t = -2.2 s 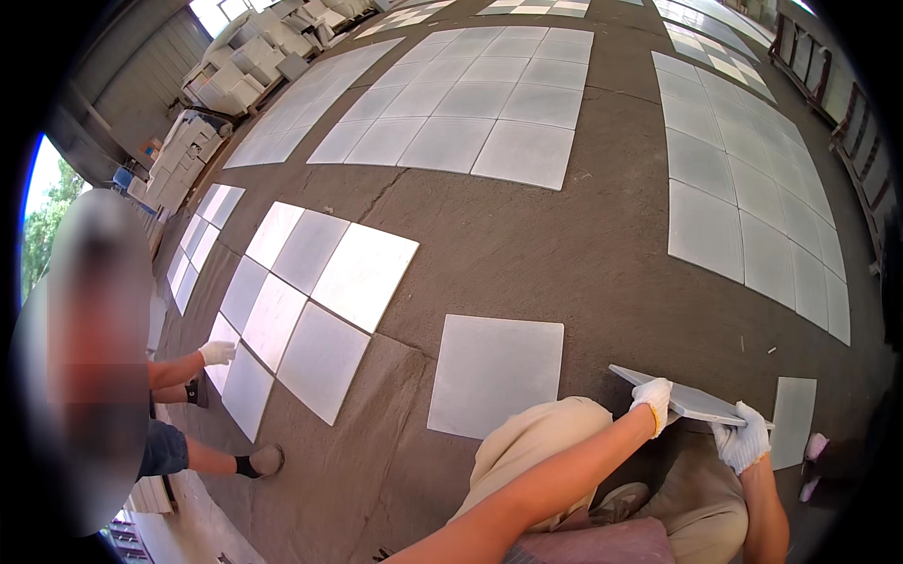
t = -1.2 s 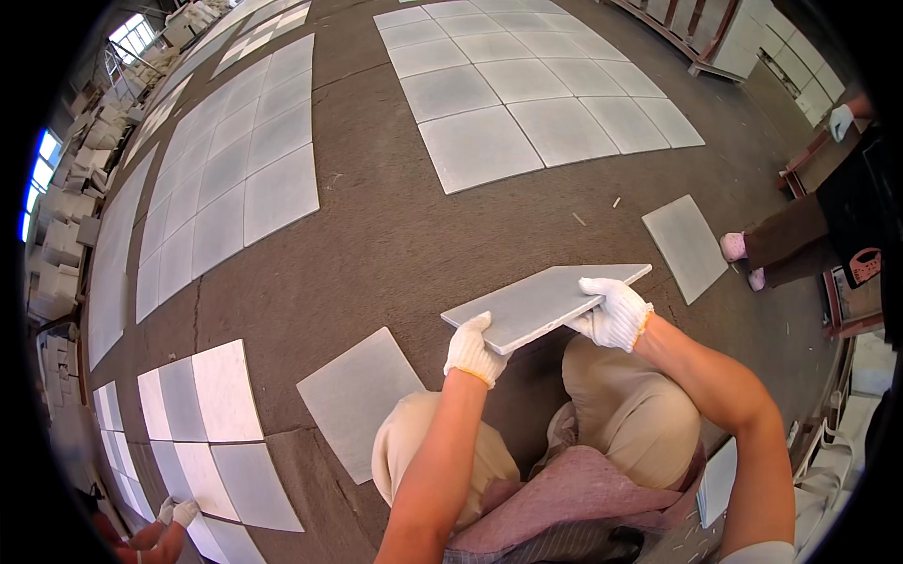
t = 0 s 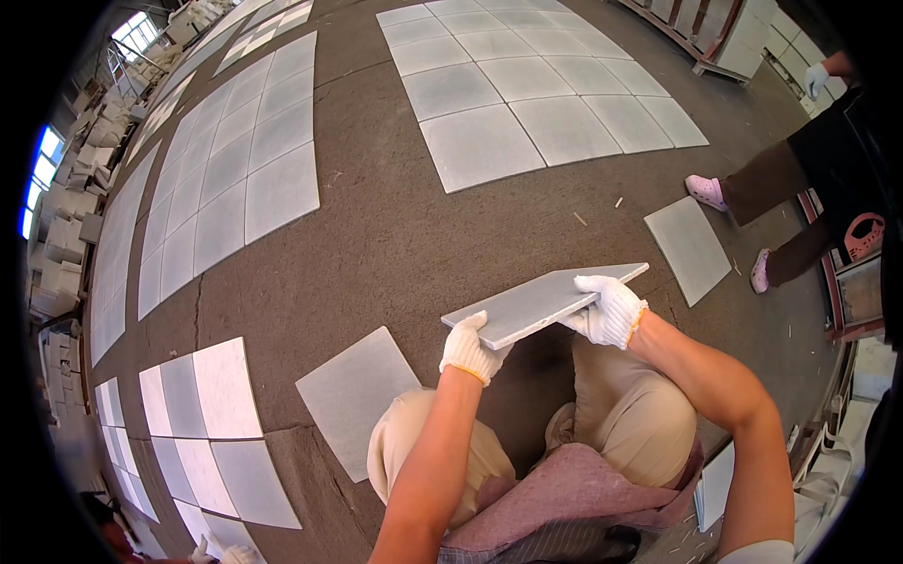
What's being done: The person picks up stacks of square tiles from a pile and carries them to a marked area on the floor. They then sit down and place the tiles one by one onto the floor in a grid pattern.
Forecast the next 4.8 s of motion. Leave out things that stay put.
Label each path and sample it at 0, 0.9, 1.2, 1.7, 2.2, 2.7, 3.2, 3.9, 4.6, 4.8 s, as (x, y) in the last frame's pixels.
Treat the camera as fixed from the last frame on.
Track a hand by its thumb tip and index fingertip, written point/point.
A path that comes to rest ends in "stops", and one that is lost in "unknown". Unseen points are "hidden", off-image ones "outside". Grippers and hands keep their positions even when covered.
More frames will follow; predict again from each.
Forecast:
light grey square tile: (540, 303) (545, 259) (525, 288) (531, 294) stops
left hand: (482, 313)/(488, 309) (503, 284)/(497, 276) (494, 329)/(491, 324) (495, 333)/(487, 327) (501, 332)/(493, 329) (508, 327)/(493, 328) (505, 327)/(490, 325) (508, 325)/(491, 325) (501, 330)/(486, 329) (500, 332)/(484, 330)
right hand: (578, 280)/(563, 283) (585, 283)/(571, 273) (566, 325)/(561, 314) (569, 339)/(571, 334) (574, 340)/(574, 339) (582, 333)/(573, 344) (578, 333)/(574, 347) (609, 315)/(623, 306) (604, 323)/(620, 316) (604, 324)/(618, 315)

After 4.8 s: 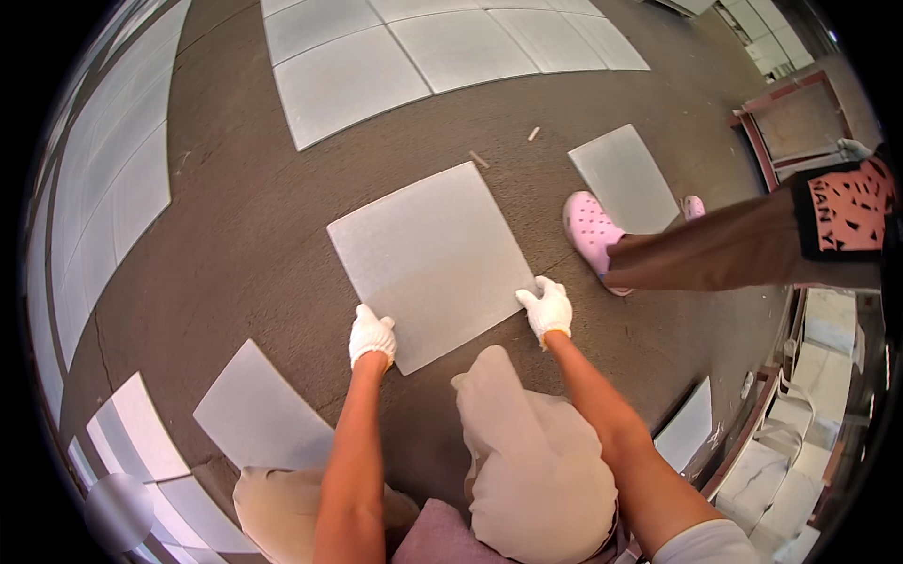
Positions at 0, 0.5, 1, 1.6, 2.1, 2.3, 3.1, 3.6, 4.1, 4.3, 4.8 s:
left hand: (388, 321)/(369, 319) (395, 293)/(379, 299) (419, 354)/(403, 326) (411, 350)/(396, 318) (416, 348)/(401, 315) (413, 348)/(395, 314) (402, 341)/(382, 311) (399, 342)/(380, 313) (403, 341)/(382, 312) (401, 342)/(380, 313) (386, 343)/(378, 310)
right hand: (521, 295)/(539, 280) (517, 298)/(539, 283) (507, 394)/(512, 380) (573, 522)/(582, 505) (589, 524)/(604, 503) (557, 534)/(569, 517) (558, 498)/(568, 484) (574, 440)/(588, 424) (585, 420)/(601, 404) (590, 411)/(607, 394) (606, 395)/(625, 378)

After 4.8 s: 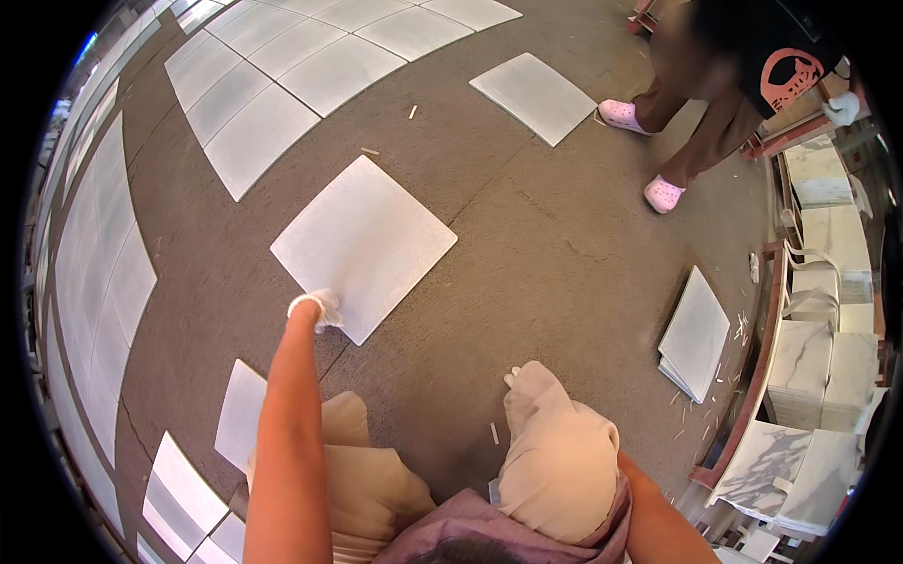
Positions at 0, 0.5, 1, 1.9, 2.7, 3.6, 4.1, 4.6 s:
grey square tile: (250, 420) (250, 420) (250, 420) (275, 434) (289, 439) (444, 222) (588, 279) (584, 273)
left hand: (341, 326)/(332, 304) (274, 425)/(255, 404) (326, 483)/(311, 475) (293, 487)/(293, 498) (290, 494)/(308, 484) (353, 269)/(338, 260) (549, 262)/(516, 253) (537, 255)/(513, 246)
right hand: (571, 313)/(586, 290) (562, 298)/(580, 265) (521, 330)/(520, 310) (392, 433)/(398, 427) (331, 409)/(332, 416) (545, 269)/(509, 266) (625, 334)/(605, 319) (607, 317)/(594, 310)

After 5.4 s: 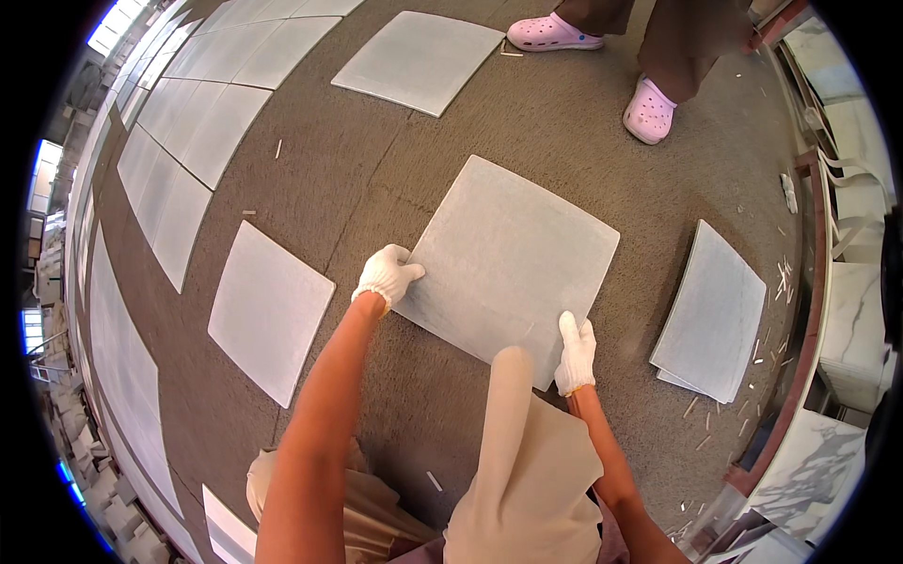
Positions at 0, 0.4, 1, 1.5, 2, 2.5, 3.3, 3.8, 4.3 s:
grey square tile: (504, 268) (495, 262) (477, 249) (469, 254) (469, 254) (469, 254) (469, 254) (469, 254) hidden
left hand: (420, 269)/(404, 259) (408, 260)/(396, 250) (353, 247)/(351, 235) (383, 475)/(381, 454) (337, 490)/(339, 454) unknown
right hand: (566, 316)/(566, 309) (560, 309)/(559, 303) (540, 305)/(556, 314) (308, 458)/(310, 451) (279, 480)/(283, 478) outside unknown

